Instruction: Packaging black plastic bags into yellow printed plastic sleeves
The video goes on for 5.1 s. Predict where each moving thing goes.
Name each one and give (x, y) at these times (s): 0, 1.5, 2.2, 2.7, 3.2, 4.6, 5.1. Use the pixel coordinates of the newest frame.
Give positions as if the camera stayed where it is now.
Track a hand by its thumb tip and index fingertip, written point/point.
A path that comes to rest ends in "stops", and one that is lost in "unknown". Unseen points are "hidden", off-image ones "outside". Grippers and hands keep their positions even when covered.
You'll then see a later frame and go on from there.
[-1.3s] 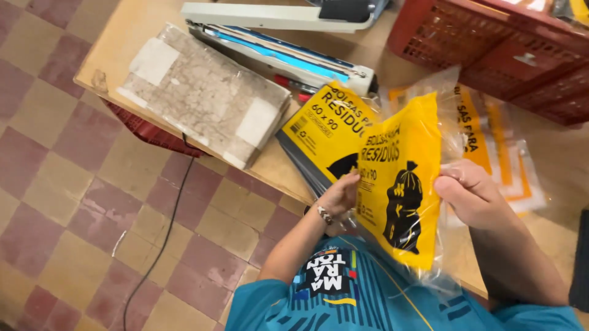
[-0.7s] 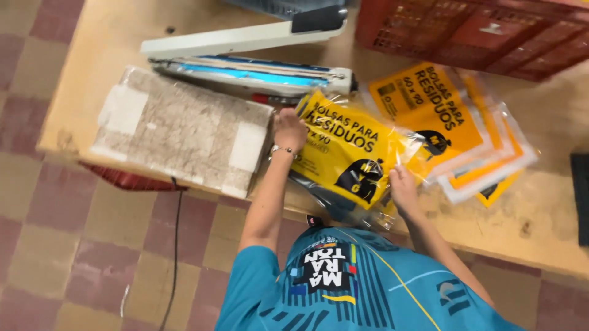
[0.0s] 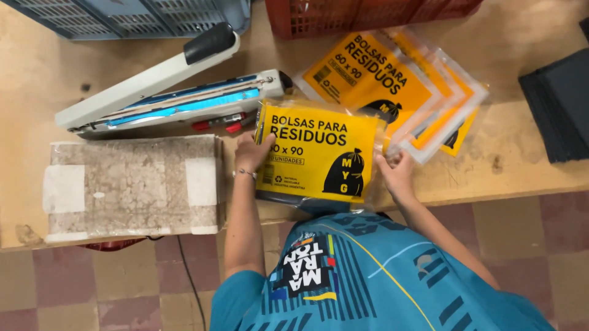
yellow packet of black bags: (316, 154) (371, 147) outside outside outside hidden hidden
stack of filled yellow packets: (308, 202) (403, 170) outside outside outside hidden hidden
yellow printed plastic sleeve: (368, 81) (368, 81) (368, 81) (368, 81) (368, 81) (373, 85) (397, 88)
folded black plastic bags: hidden (584, 98) (584, 98) outside (584, 80) (463, 152) (481, 135)
left hand: (280, 136)/(260, 140) (341, 146)/(323, 125) outside outside (424, 135)/(421, 135) (396, 118)/(392, 119) (416, 120)/(413, 121)
right hand: (371, 153)/(397, 149) (388, 162)/(386, 147) outside (543, 104)/(575, 80) outside (501, 144)/(507, 133) (536, 129)/(535, 127)

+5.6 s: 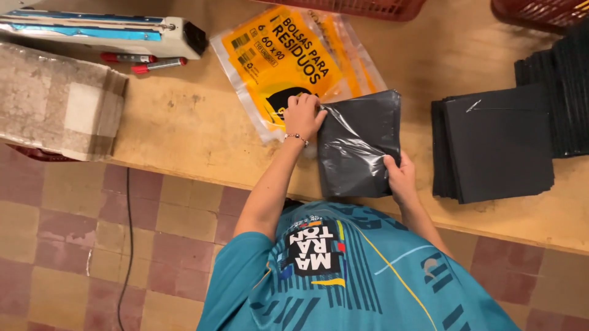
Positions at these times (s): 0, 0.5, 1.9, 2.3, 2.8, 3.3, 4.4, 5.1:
yellow printed plastic sleeve: (283, 69) (284, 69) (330, 128) (333, 124) (173, 106) (197, 125) stops
folded black plastic bags: (359, 144) (353, 144) (335, 183) hidden hidden hidden hidden hidden
yellow printed plastic sleeve: (238, 48) (238, 48) (238, 48) (238, 48) (238, 48) (238, 48) (238, 48) (316, 70)
folded black plastic bags: (499, 143) (499, 143) (499, 143) (499, 143) (495, 142) (499, 142) (381, 168) (401, 153)
left hand: (326, 113)/(318, 106) (330, 115)/(325, 93) (296, 191)/(294, 187) (319, 160)/(325, 141) (174, 129)/(184, 131) (298, 138)/(298, 136) (367, 141)/(365, 137) (317, 115)/(312, 107)
right hand: (386, 154)/(386, 149) (385, 154)/(385, 152) (372, 176)/(379, 182) (359, 154)/(353, 163) (452, 165)/(465, 151) (465, 160)/(472, 144) (390, 150)/(398, 129) (422, 156)/(423, 150)

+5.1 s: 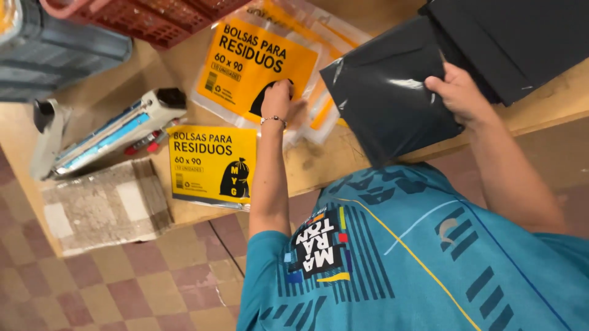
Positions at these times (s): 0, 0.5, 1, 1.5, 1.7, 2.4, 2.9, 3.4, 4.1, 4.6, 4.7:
yellow printed plastic sleeve: (258, 69) (257, 66) (259, 63) (268, 68) (302, 66) (335, 95) (285, 86) (152, 145) (203, 148) stops
folded black plastic bags: (394, 92) (368, 99) (338, 125) (330, 129) (330, 129) (346, 158) hidden hidden hidden hidden hidden
yellow printed plastic sleeve: hidden hidden hidden hidden hidden hidden (328, 102) (328, 102) (285, 59) (267, 69) (270, 71)
folded black plastic bags: (515, 41) (515, 41) (515, 41) (515, 41) (515, 41) (515, 41) (515, 41) (492, 37) (507, 38) (392, 101) (392, 103)
left hand: (300, 99)/(290, 96) (297, 84)/(297, 86) (302, 93)/(301, 93) (270, 139)/(266, 137) (280, 138)/(270, 137) (312, 164)/(306, 178) (258, 137)/(255, 118) (159, 181)/(164, 184) (321, 106)/(292, 86) (314, 108)/(307, 108) (325, 117)/(310, 109)
right hand: (423, 80)/(422, 73) (384, 90)/(383, 86) (326, 94)/(327, 85) (337, 68)/(346, 76) (360, 98)/(370, 102) (388, 134)/(399, 140) (278, 95)/(296, 114) (480, 64)/(498, 39) (476, 61)/(470, 53) (387, 113)/(391, 95) (398, 103)/(415, 62)

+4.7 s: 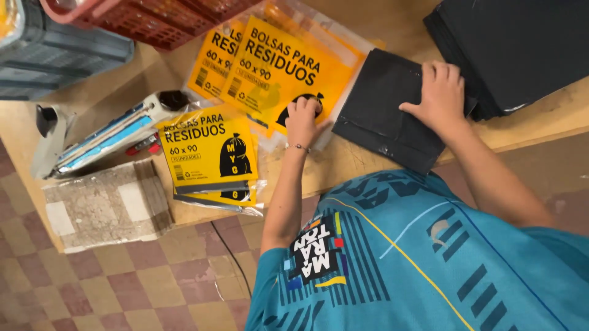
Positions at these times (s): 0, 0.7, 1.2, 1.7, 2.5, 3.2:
yellow printed plastic sleeve: (281, 78) (281, 84) (280, 84) (279, 88) (266, 91) (271, 96)
folded black plastic bags: (400, 109) (415, 111) (394, 106) (406, 111) (398, 114) (382, 124)
left hand: (332, 120)/(317, 112) (337, 113)/(318, 106) (319, 96)/(321, 100) (325, 105)/(324, 105) (321, 99)/(322, 104) (339, 101)/(320, 88)
right hand: (406, 108)/(425, 67) (437, 103)/(434, 96) (419, 98)/(423, 97) (431, 103)/(435, 101) (423, 107)/(428, 106) (399, 115)/(401, 110)

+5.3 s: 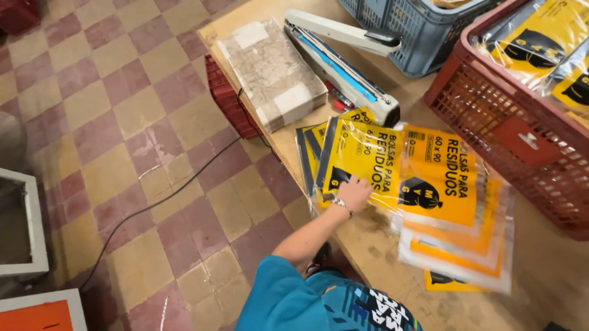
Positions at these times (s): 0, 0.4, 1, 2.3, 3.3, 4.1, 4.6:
yellow printed plastic sleeve: (364, 163) (364, 167) (353, 161) stops
yellow printed plastic sleeve: (440, 175) (440, 175) (440, 175) (448, 189) (446, 198) stops
folded black plastic bags: hidden hidden (480, 330) outside (465, 321) (443, 297) (456, 310)
left hand: (369, 201)/(370, 189) (373, 206)/(381, 192) (406, 207)/(412, 193) (435, 238)/(433, 235) (429, 242)/(427, 240) (441, 245)/(439, 240) (426, 237)/(423, 237)

